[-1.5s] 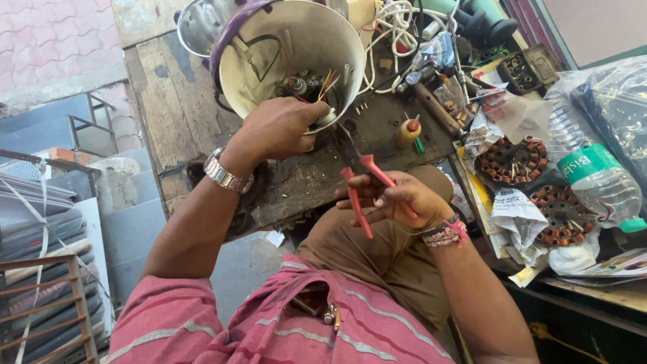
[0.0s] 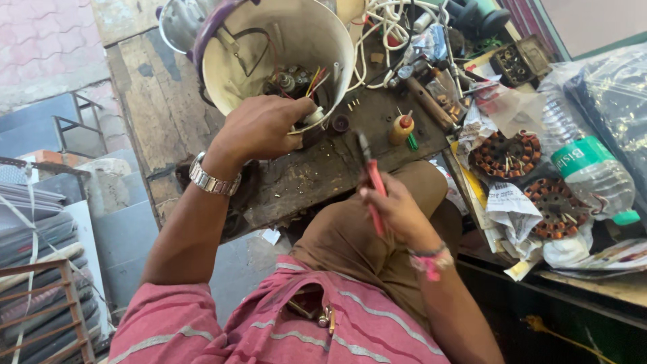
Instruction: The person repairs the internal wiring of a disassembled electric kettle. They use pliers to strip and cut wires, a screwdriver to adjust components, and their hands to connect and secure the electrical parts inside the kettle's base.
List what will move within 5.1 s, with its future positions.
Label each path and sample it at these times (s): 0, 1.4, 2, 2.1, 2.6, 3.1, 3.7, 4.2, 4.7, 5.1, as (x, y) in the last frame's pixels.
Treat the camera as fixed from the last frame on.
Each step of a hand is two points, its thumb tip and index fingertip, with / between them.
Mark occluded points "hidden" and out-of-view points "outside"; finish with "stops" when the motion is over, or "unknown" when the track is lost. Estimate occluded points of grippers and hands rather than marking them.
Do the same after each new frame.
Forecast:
red-handled pliers: (372, 177) (360, 143) stops
left hand: (298, 137)/(307, 114) (299, 138)/(317, 112) (302, 139)/(315, 112) (301, 141)/(315, 111) (304, 139)/(315, 112) (301, 139)/(315, 114) (300, 139)/(314, 113) (308, 140)/(317, 114) (305, 138)/(314, 113) (315, 144)/(312, 113)
right hand: (362, 195)/(363, 180) (332, 127)/(324, 132) (329, 129)/(318, 138) (331, 125)/(320, 133) (316, 137)/(322, 130) (326, 142)/(319, 136) (326, 143)/(318, 139) (321, 150)/(312, 145) (333, 151)/(323, 141) (380, 161)/(383, 138)

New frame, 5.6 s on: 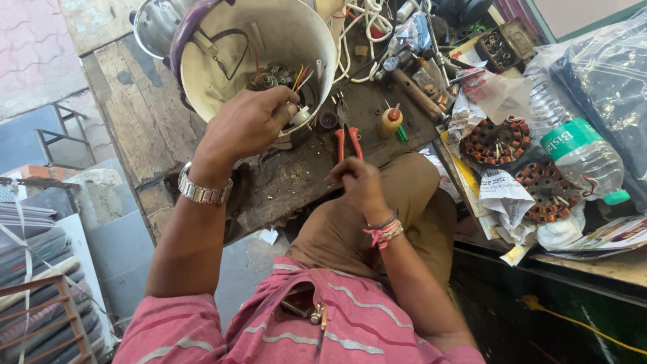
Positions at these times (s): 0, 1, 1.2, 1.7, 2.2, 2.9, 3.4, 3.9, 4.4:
white rotary switch with wires: (299, 115) (276, 70) (274, 52) (288, 35) (293, 112) stops
small clear zip bag of parts: (411, 33) (411, 33) (411, 33) (411, 33) (411, 33) (411, 33) (439, 16) (326, 180) (327, 184)
left hand: (294, 109)/(294, 102) (285, 94)/(272, 58) (282, 71)/(270, 46) (272, 23)/(266, 11) (275, 73)/(257, 93) (260, 70)/(260, 63) (238, 56)/(239, 55) (328, 190)/(322, 171) (327, 186)/(321, 180)
right hand: (348, 177)/(337, 169) (339, 182)/(329, 178) (339, 180)/(330, 175) (338, 179)/(329, 174) (339, 173)/(336, 161) (448, 59)/(444, 55) (458, 35)/(465, 22) (344, 179)/(349, 167) (344, 182)/(346, 169)

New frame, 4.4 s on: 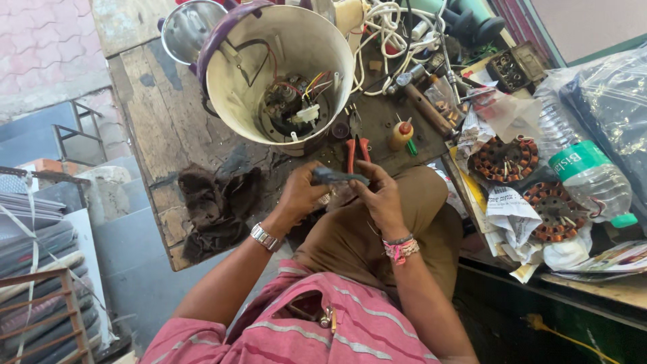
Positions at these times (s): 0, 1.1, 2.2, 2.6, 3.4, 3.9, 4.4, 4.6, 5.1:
small clear zip bag of parts: (337, 182) (345, 187) (334, 165) (335, 167) (328, 177) (320, 176) (324, 179) (320, 177) (318, 176)
small green-handled tool: (411, 147) (411, 147) (411, 147) (411, 140) (399, 163) (324, 165) hidden hidden hidden
left hand: (335, 185)/(330, 178) (348, 174)/(347, 170) (329, 155)/(331, 155) (326, 157)/(327, 155) (315, 163)/(308, 166) stops
right hand: (353, 182)/(355, 169) (352, 177)/(353, 178) (375, 166)/(374, 170) (411, 146)/(427, 138) (393, 167)/(402, 158) (336, 170)/(333, 158) (334, 167)/(335, 156) (329, 172)/(328, 164) (331, 176)/(325, 165)

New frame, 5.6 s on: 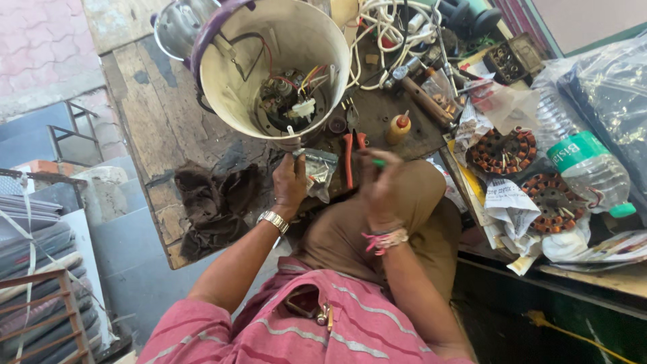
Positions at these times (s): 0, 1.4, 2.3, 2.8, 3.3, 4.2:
small clear zip bag of parts: (318, 171) (330, 158) (335, 177) (335, 170) (340, 172) (359, 204)
small green-handled tool: (376, 162) (405, 134) stops
left hand: (302, 154)/(299, 156) (314, 148)/(317, 138) (338, 164)/(332, 159) (324, 141)/(325, 145) (325, 171)/(327, 164) (324, 178)/(318, 165)
right hand: (365, 159)/(371, 153) (334, 175)/(342, 162) (344, 178)/(339, 166) (342, 187)/(342, 182) (332, 196)/(333, 182) (375, 222)/(378, 213)

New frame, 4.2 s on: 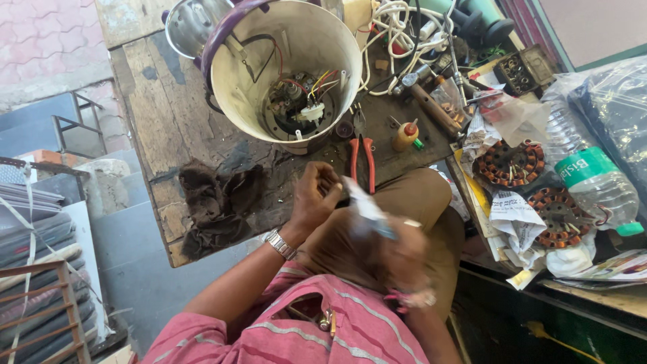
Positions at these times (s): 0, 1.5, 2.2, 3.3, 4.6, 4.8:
small black switch with orange button: hidden (422, 223) (342, 161) (346, 167) stops
left hand: (334, 183)/(328, 170) (361, 196)/(363, 185) (329, 154)/(339, 155) (339, 160)/(345, 158) stops
right hand: (383, 228)/(386, 220) (414, 233)/(427, 210) (350, 169)/(351, 158) (354, 168)/(358, 160) stops

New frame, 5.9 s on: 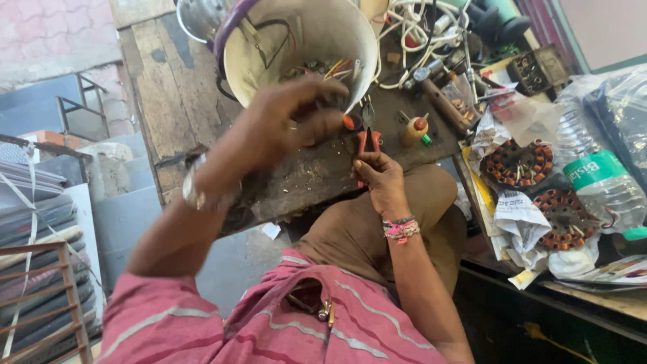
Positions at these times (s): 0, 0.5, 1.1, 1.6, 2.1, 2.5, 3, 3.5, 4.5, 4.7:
small black switch with orange button: (344, 118) (336, 111) (329, 92) (331, 108) stops
left hand: (336, 126)/(337, 96) (339, 109)/(340, 103) (331, 98)/(333, 72) (321, 116)/(336, 97) (321, 116)/(340, 101) stops
right hand: (360, 162)/(360, 158) (357, 162)/(357, 156) (352, 164)/(355, 158) (352, 164)/(354, 159) (352, 165)/(354, 159) (350, 139)/(352, 134) (336, 126)/(339, 118) (335, 129)/(340, 118) (334, 124)/(339, 123) (334, 124)/(339, 124)

